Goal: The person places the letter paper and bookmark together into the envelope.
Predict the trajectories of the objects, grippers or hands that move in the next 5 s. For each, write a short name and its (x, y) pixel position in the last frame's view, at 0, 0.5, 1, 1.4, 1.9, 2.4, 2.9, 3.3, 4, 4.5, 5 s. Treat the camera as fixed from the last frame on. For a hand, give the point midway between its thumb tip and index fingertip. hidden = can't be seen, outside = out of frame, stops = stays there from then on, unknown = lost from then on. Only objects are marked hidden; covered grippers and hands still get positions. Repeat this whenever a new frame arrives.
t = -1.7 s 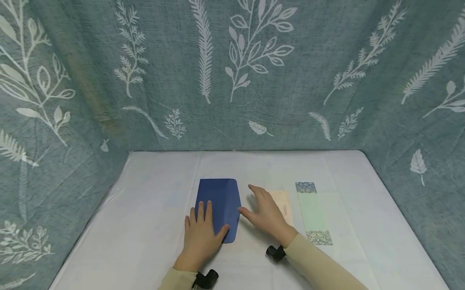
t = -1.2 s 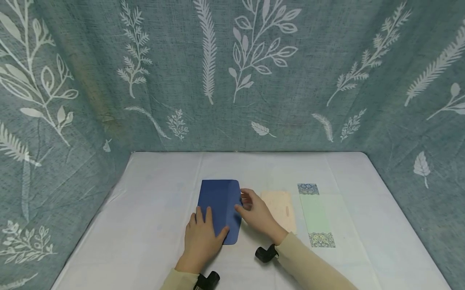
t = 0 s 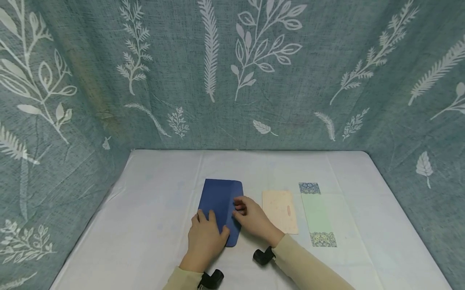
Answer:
right hand: (224, 204) (222, 205) (220, 201) (219, 199) (220, 200) (230, 201) (260, 193) (273, 191) (274, 193) stops

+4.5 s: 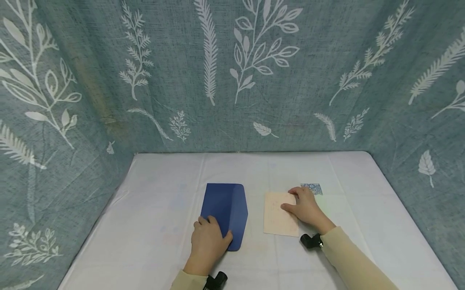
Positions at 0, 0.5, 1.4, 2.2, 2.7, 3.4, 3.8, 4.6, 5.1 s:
cream letter paper: (281, 213) (279, 214) (274, 212) (249, 210) (246, 213) (246, 214) (243, 214) (238, 216) (238, 214)
right hand: (275, 197) (277, 196) (274, 188) (253, 188) (250, 189) (250, 197) (246, 197) (236, 204) (236, 209)

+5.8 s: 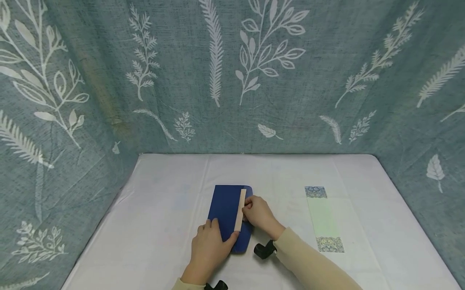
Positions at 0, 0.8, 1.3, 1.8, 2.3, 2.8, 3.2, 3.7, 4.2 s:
right hand: (234, 204) (231, 199) (232, 204) (246, 198) (269, 195) (282, 196) (295, 196) (310, 198) (312, 202)

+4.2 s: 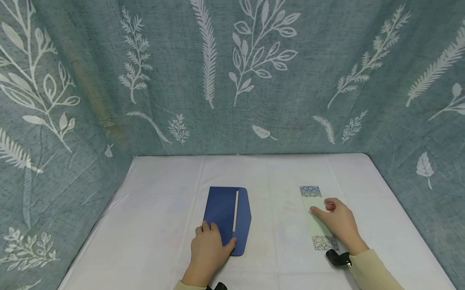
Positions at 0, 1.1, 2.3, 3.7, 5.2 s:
pale green bookmark with patterned ends: (318, 217) (323, 219) (285, 206) (255, 212) (245, 225)
right hand: (307, 202) (312, 203) (278, 190) (252, 198) (243, 208)

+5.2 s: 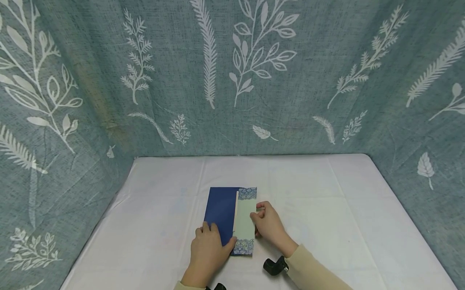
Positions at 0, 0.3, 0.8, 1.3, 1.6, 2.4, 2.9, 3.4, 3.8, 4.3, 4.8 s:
pale green bookmark with patterned ends: (245, 220) (245, 219) (247, 218) (245, 220) (245, 221) (240, 221) (238, 220) (237, 220) (235, 220) (233, 220) hidden
right hand: (243, 207) (244, 206) (247, 205) (243, 207) (243, 208) (237, 208) (234, 208) (231, 208) (228, 208) stops

